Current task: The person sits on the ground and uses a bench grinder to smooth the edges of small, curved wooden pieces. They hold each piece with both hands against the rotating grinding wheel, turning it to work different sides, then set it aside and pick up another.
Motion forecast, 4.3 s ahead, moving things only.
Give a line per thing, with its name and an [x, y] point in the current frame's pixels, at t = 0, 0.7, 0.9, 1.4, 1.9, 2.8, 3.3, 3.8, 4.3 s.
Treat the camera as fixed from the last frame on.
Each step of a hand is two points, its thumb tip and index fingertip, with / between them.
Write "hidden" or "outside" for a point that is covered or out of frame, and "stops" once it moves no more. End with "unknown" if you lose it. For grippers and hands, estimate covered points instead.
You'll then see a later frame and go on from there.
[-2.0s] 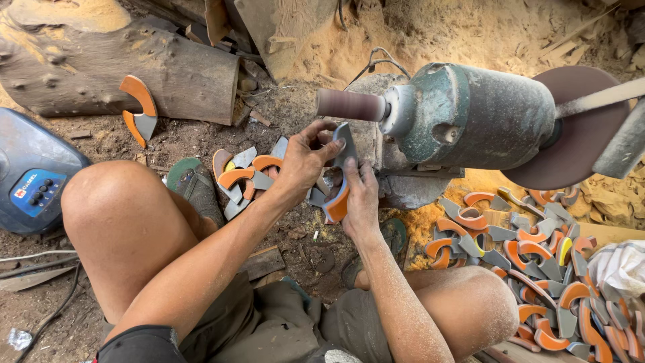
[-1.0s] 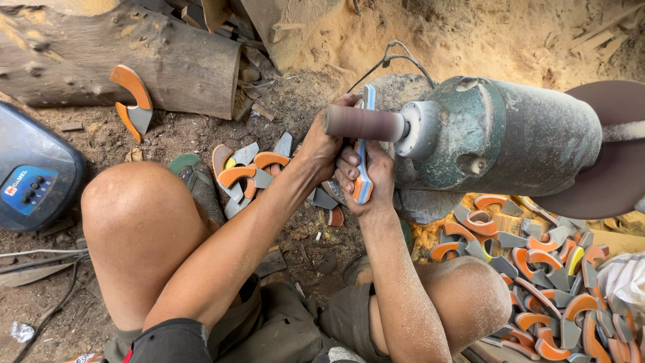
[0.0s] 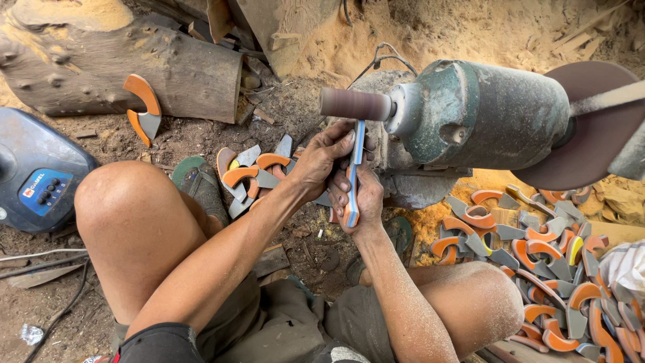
curved orange and grey wooden piece with blue edge: [355, 173] [355, 155] [360, 136] [358, 162] [355, 176] [356, 131] [347, 166] [383, 242] [516, 251]
curved orange and grey wooden piece with striped edge: hidden hidden hidden hidden hidden hidden hidden [328, 154] [312, 153]
left hand: [352, 138]/[362, 123] [350, 115]/[367, 119] [348, 97]/[366, 109] [353, 120]/[368, 117] [351, 147]/[360, 128] [339, 91]/[348, 88] [345, 134]/[352, 118] [306, 188]/[303, 178] [317, 187]/[318, 162]
right hand: [362, 157]/[346, 167] [368, 132]/[357, 140] [368, 123]/[360, 125] [372, 138]/[357, 144] [367, 164]/[347, 173] [363, 120]/[345, 122] [356, 156]/[339, 165] [386, 240]/[387, 227] [488, 251]/[518, 247]

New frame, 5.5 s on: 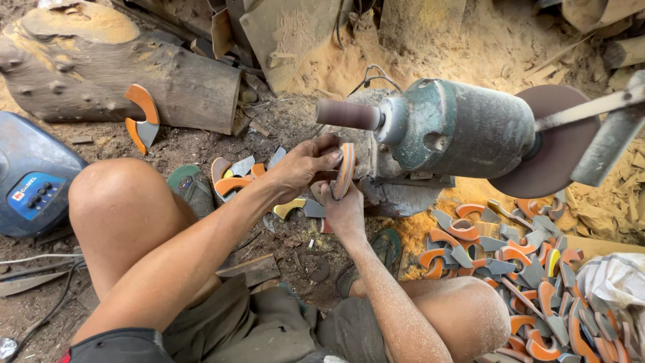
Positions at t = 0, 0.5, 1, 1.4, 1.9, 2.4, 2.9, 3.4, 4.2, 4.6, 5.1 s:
curved orange and grey wooden piece with striped edge: [344, 172] [343, 163] [344, 161] [346, 162] [348, 159] [350, 126] [354, 120] [347, 161] [340, 161] [343, 151] [352, 117]
left hand: [340, 153]/[347, 142] [341, 141]/[350, 134] [342, 139]/[350, 132] [343, 140]/[351, 132] [344, 130]/[351, 135] [340, 99]/[344, 99] [344, 95]/[347, 94] [343, 130]/[351, 129] [343, 138]/[348, 139] [341, 121]/[344, 122] [344, 82]/[348, 87]
right hand: [324, 186]/[327, 187] [324, 178]/[322, 184] [325, 178]/[324, 184] [327, 179]/[325, 181] [332, 185]/[332, 191] [343, 159]/[340, 160] [345, 155]/[342, 158] [334, 185]/[335, 185] [310, 175]/[311, 174] [319, 171]/[317, 169] [336, 139]/[334, 139]

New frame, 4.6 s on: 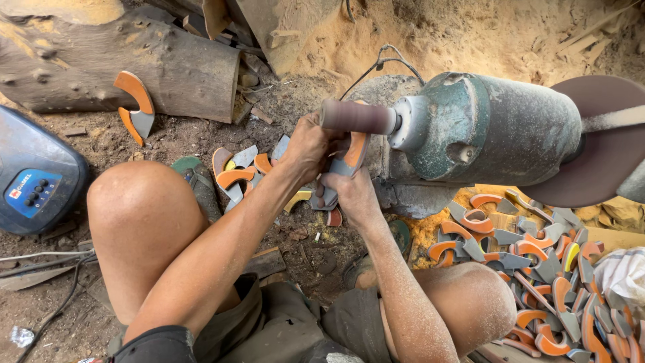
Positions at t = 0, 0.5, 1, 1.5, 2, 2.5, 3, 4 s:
curved orange and grey wooden piece with striped edge: [351, 157] [361, 118] [350, 161] [350, 177] [349, 172] [349, 170] [358, 137] [349, 160]
left hand: [348, 122]/[352, 122] [352, 77]/[357, 81] [345, 124]/[351, 126] [354, 143]/[359, 143] [353, 140]/[352, 146] [350, 135]/[351, 137] [344, 102]/[347, 102] [340, 122]/[347, 123]
right hand: [325, 180]/[322, 177] [343, 144]/[340, 144] [322, 181]/[318, 179] [303, 190]/[303, 172] [301, 182]/[302, 163] [304, 182]/[301, 174] [328, 160]/[327, 156] [311, 174]/[310, 175]

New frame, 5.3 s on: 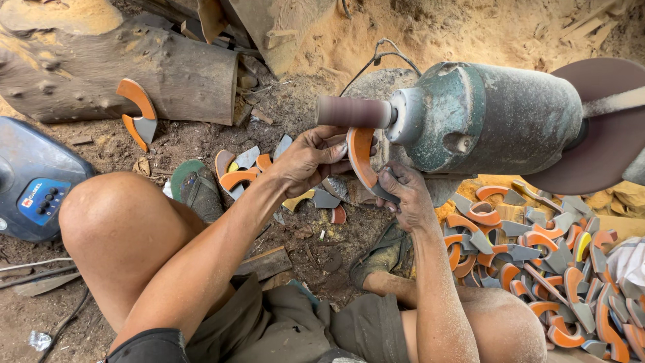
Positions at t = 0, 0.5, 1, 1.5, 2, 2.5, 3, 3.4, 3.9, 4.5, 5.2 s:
curved orange and grey wooden piece with striped edge: [365, 169] [365, 165] [360, 121] [360, 127] [361, 166] [360, 179] [355, 174] [357, 152] [361, 112] [355, 175] [346, 185]
left hand: [347, 147]/[362, 129] [348, 131]/[358, 121] [346, 82]/[356, 80] [351, 96]/[355, 82] [345, 138]/[355, 119] [347, 155]/[361, 135] [348, 150]/[361, 132] [347, 114]/[351, 105] [352, 77]/[350, 75] [349, 145]/[354, 129] [340, 147]/[349, 135]
right hand: [384, 172]/[381, 183] [384, 165]/[370, 174] [372, 134]/[362, 146] [376, 142]/[362, 148] [380, 173]/[367, 184] [376, 185]/[362, 191] [367, 184]/[350, 181] [368, 158]/[352, 172] [364, 133]/[354, 138] [366, 184]/[348, 197] [360, 167]/[339, 173]

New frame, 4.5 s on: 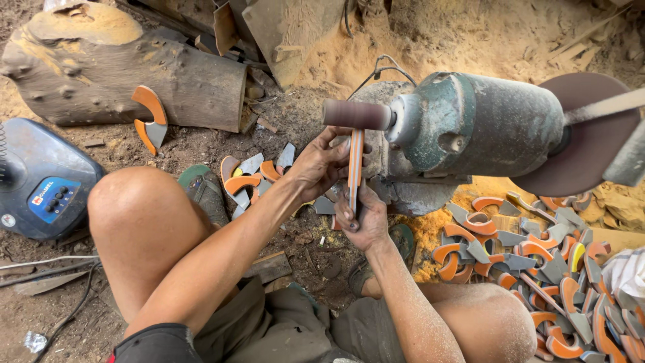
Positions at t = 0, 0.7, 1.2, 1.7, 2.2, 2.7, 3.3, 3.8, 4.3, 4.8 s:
curved orange and grey wooden piece with striped edge: [355, 171] [347, 182] [345, 170] [345, 165] [333, 169] [360, 107] [368, 97] [363, 100] [351, 121] [356, 113]
left hand: [349, 143]/[354, 129] [340, 146]/[349, 135] [342, 126]/[352, 131] [342, 125]/[353, 124] [328, 133]/[336, 124] [344, 123]/[350, 119] [352, 110]/[355, 95] [348, 123]/[353, 118] [344, 117]/[347, 104] [346, 103]/[350, 96]
right hand: [365, 180]/[348, 193] [360, 163]/[340, 170] [356, 143]/[340, 151] [358, 136]/[342, 147] [342, 173]/[329, 181] [340, 148]/[338, 145] [340, 129]/[339, 133] [340, 148]/[341, 151] [341, 154]/[355, 151] [344, 145]/[356, 148]

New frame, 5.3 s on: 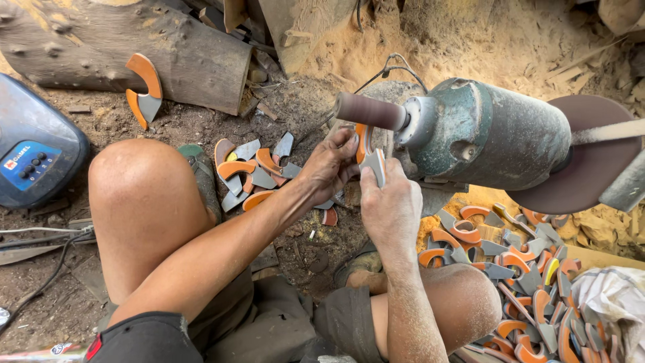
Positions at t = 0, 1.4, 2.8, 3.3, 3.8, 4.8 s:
curved orange and grey wooden piece with striped edge: [368, 151] [375, 130] [362, 166] [357, 162] [366, 122] [366, 117]
left hand: [355, 139]/[365, 130] [363, 126]/[373, 120] [347, 156]/[348, 151] [347, 104]/[360, 108] [361, 67]/[374, 62] [361, 62]/[374, 58]
right hand: [367, 170]/[373, 175] [379, 156]/[376, 160] [382, 187]/[378, 186] [376, 166]/[361, 165] [377, 146]/[363, 141] [377, 141]/[364, 138]

